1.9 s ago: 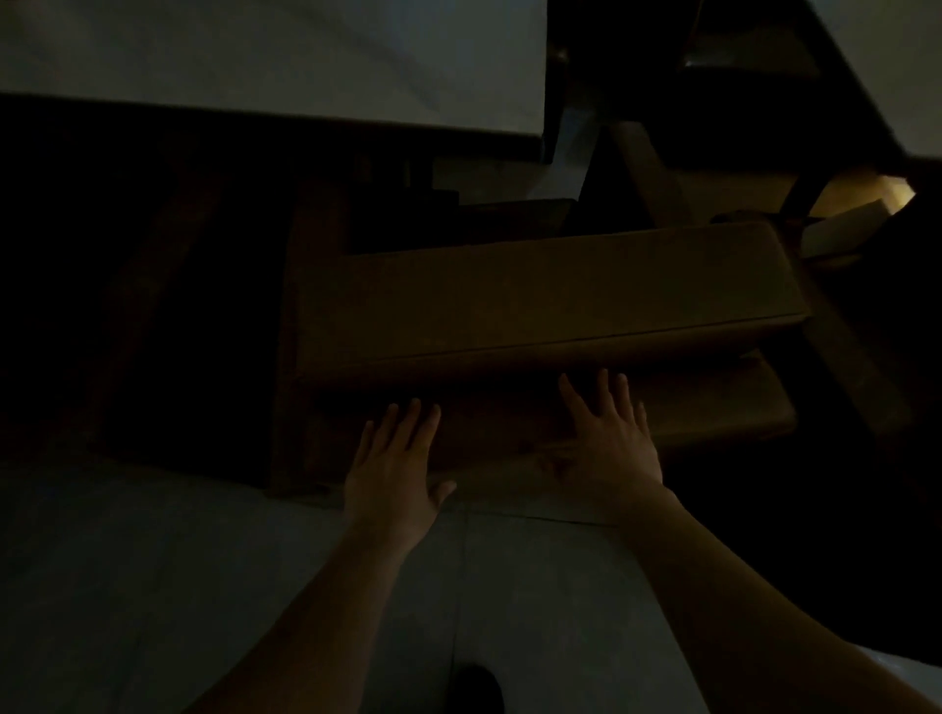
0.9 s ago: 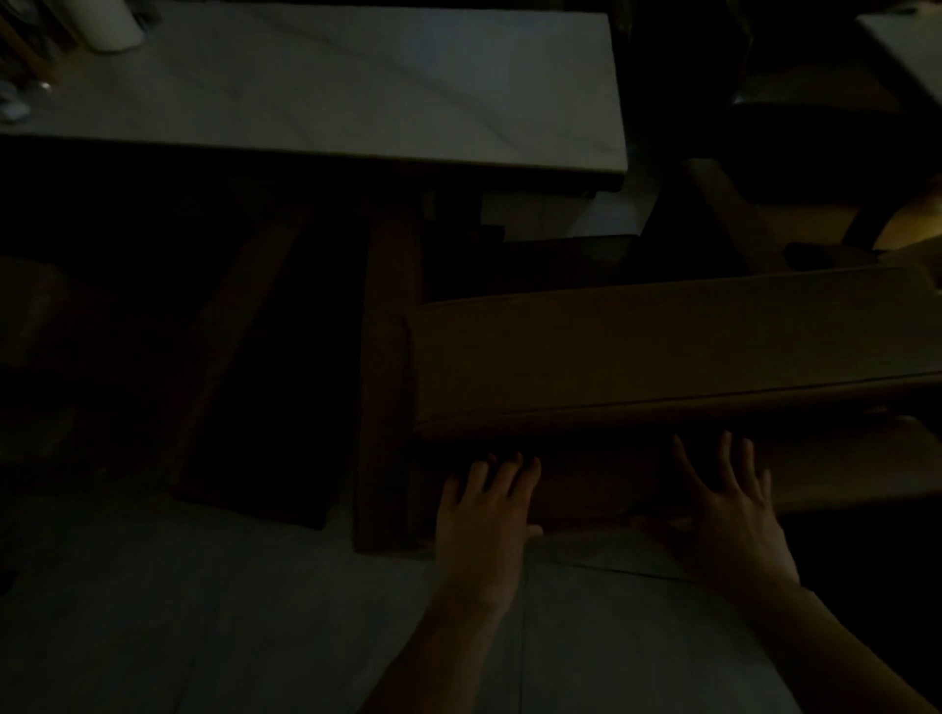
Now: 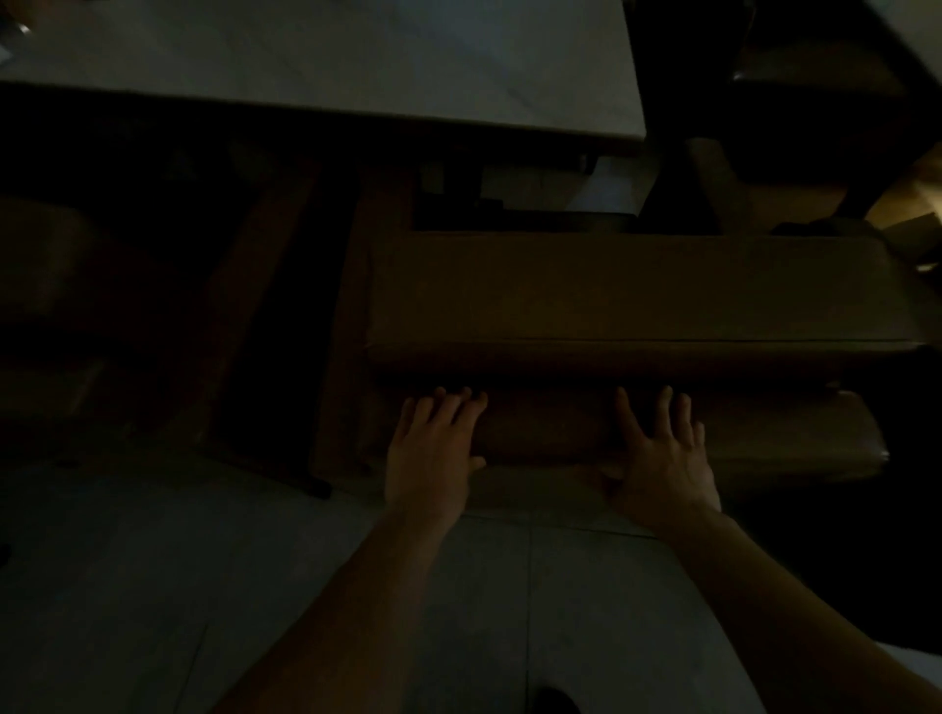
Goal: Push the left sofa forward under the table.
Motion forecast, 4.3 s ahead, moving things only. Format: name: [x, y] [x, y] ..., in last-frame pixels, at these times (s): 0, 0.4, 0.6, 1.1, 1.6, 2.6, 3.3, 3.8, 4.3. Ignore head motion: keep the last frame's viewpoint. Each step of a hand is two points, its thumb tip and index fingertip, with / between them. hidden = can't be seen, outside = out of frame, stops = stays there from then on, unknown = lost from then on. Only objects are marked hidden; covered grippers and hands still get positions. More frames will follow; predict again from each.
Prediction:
brown leather sofa chair: [626, 327] [599, 357] stops
brown leather sofa chair: [916, 302] [916, 302] [916, 302] [916, 302] [916, 302] [916, 302] outside outside [934, 366]
left hand: [486, 448]/[482, 383] [522, 481]/[481, 381] [577, 511]/[528, 371] outside unknown
right hand: [578, 464]/[625, 385] [594, 507]/[632, 398] [636, 534]/[704, 410] outside unknown

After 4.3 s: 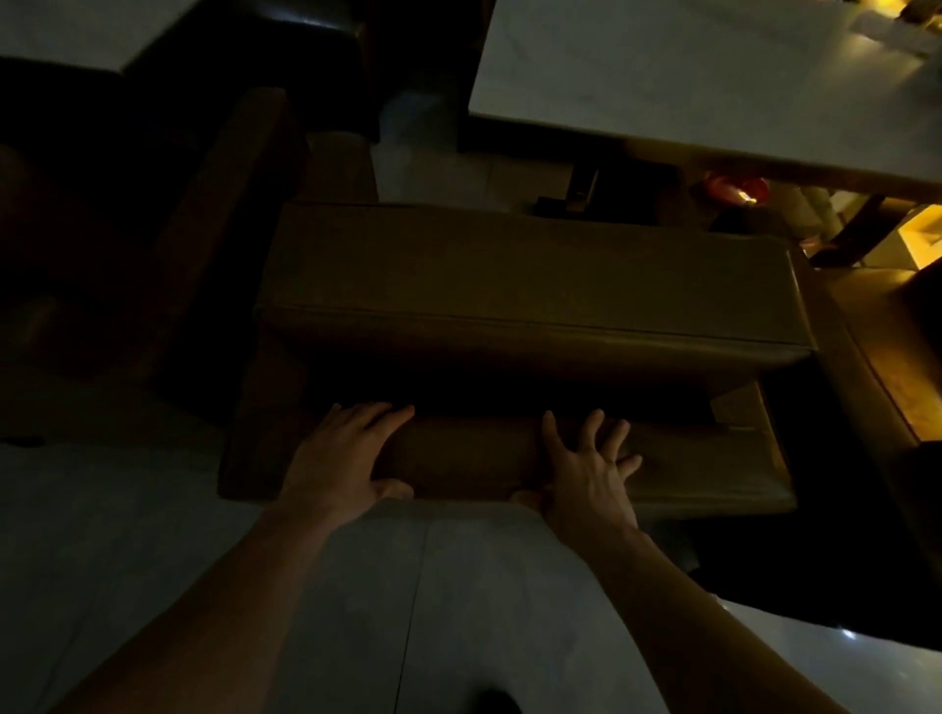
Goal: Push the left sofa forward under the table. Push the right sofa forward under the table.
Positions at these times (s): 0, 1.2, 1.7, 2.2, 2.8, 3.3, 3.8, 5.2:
brown leather sofa chair: [530, 324] [422, 316] stops
brown leather sofa chair: [890, 390] [890, 390] [890, 390] [890, 390] outside outside outside outside
left hand: [418, 482]/[412, 394] [829, 638]/[770, 453] outside outside outside outside outside outside
right hand: [515, 485]/[552, 404] outside outside outside outside outside outside outside

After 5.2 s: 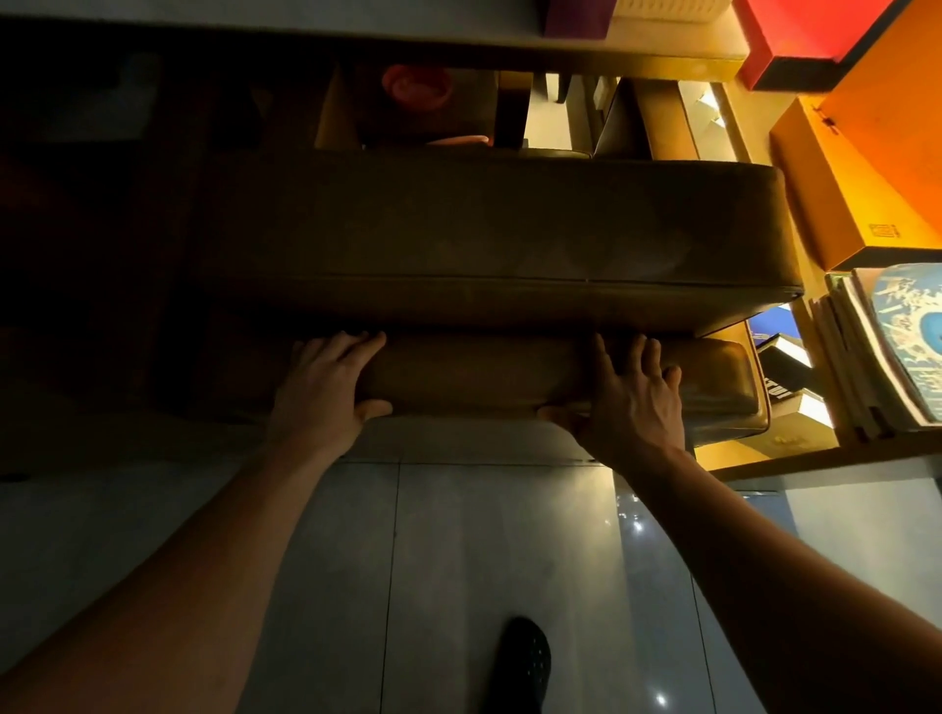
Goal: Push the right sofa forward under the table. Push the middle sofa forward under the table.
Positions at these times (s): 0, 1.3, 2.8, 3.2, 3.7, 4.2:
brown leather sofa chair: [74, 265] [74, 265] [74, 265] [74, 265] outside outside
brown leather sofa chair: [493, 265] [493, 277] [556, 298] stops
left hand: [391, 398]/[378, 328] [396, 423]/[388, 348] outside outside outside outside
right hand: [537, 408]/[598, 331] [549, 434]/[612, 351] outside outside outside outside

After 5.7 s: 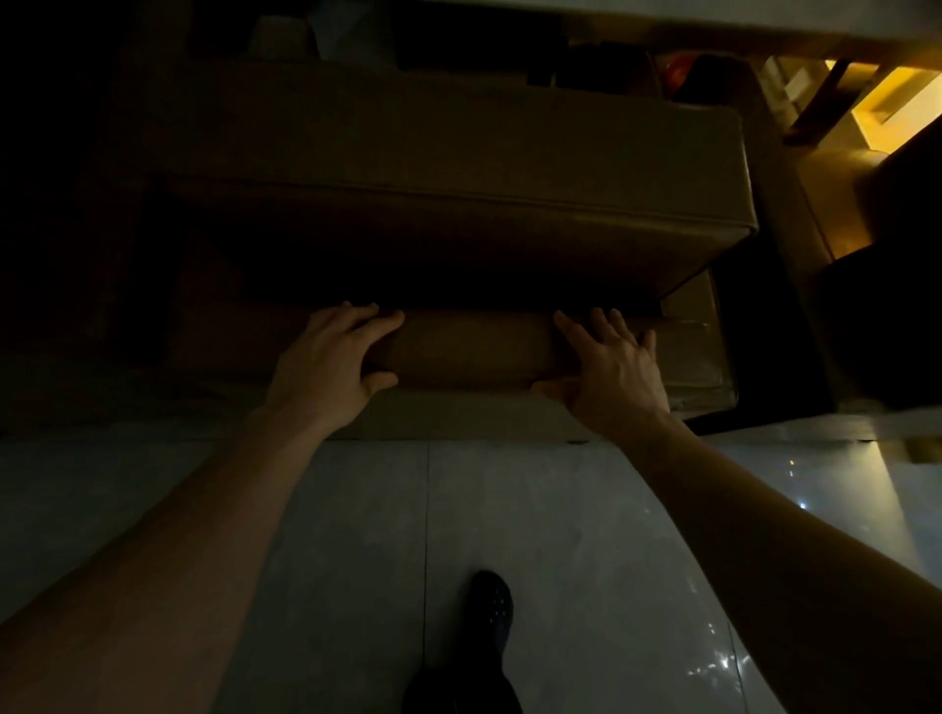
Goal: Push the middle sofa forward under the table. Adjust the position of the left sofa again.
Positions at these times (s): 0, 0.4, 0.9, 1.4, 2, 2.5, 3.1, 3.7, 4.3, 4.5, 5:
brown leather sofa chair: [59, 250] [59, 250] [59, 250] [59, 250] [59, 250] [59, 250] [59, 250] [59, 250] outside outside outside
brown leather sofa chair: [456, 206] [460, 205] [454, 196] [460, 201] [465, 213] outside stops
left hand: [396, 372]/[398, 305] [396, 371]/[395, 307] [400, 361]/[398, 298] [402, 364]/[400, 301] [402, 376]/[398, 313] [320, 361]/[298, 281] outside outside outside outside outside
right hand: [534, 380]/[562, 303] [533, 378]/[561, 303] [533, 369]/[559, 293] [535, 370]/[561, 296] [538, 380]/[562, 306] [448, 361]/[485, 279] outside outside outside outside outside

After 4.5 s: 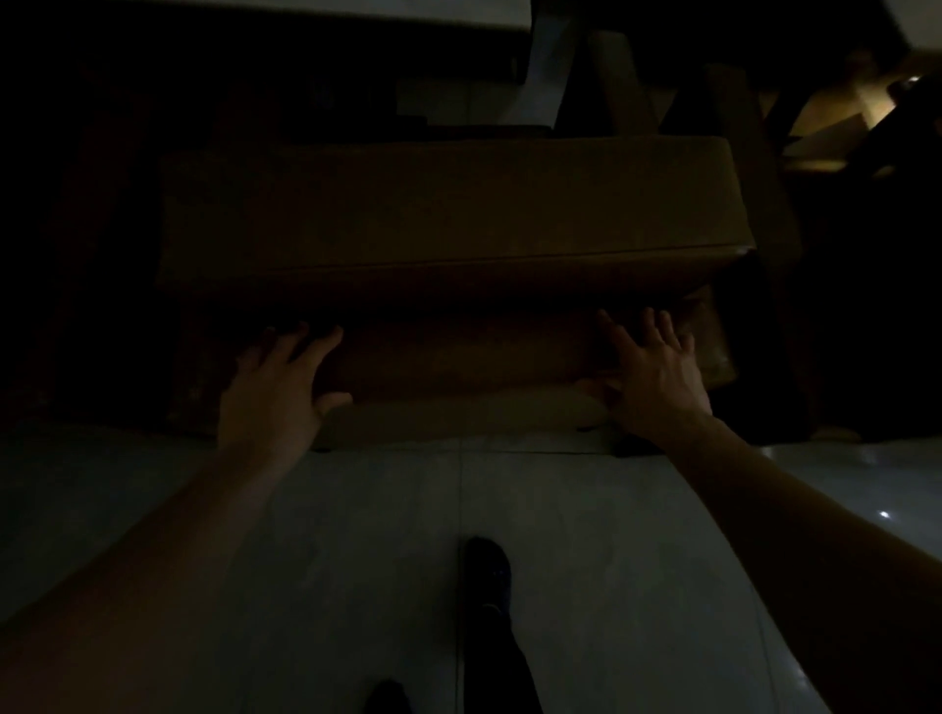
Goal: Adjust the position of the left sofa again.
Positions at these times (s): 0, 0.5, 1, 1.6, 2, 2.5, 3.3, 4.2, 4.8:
brown leather sofa chair: [453, 253] [430, 268] [417, 275] [421, 277] [471, 297] [460, 283] [448, 285] [486, 291] [486, 294]
left hand: [348, 391]/[332, 330] [296, 407]/[287, 343] [267, 413]/[260, 349] [265, 412]/[258, 345] [270, 421]/[248, 340] [247, 418]/[232, 346] [264, 412]/[238, 338] [297, 416]/[273, 345] [299, 420]/[277, 353]
right hand: [578, 375]/[608, 306] [532, 405]/[572, 338] [509, 422]/[551, 353] [503, 420]/[546, 352] [476, 426]/[529, 340] unknown

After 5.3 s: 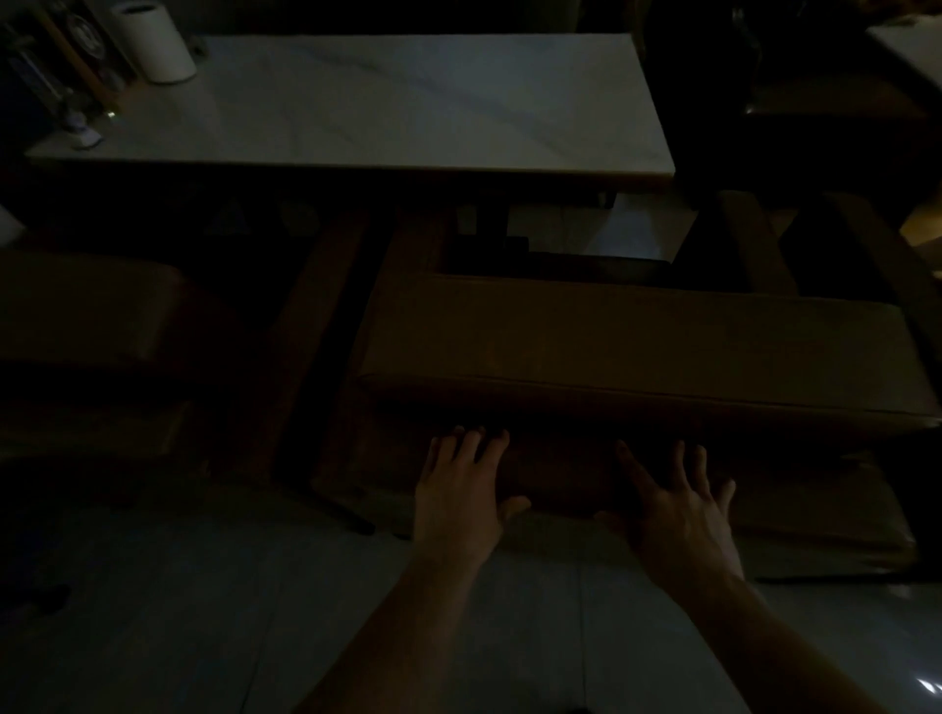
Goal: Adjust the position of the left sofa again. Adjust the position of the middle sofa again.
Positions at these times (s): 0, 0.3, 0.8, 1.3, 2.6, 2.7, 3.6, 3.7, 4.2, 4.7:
brown leather sofa chair: [640, 383] [649, 387] [638, 389] [577, 380] stops
brown leather sofa chair: [890, 265] [890, 265] [890, 265] [890, 265] [890, 265] [890, 265] outside outside outside outside
left hand: [532, 491]/[505, 426] [536, 503]/[509, 437] [532, 500]/[509, 431] [624, 549]/[572, 432] outside outside outside outside outside outside
right hand: [599, 504]/[626, 435] [614, 518]/[634, 448] [609, 518]/[633, 444] [688, 594]/[712, 480] outside outside outside outside outside outside

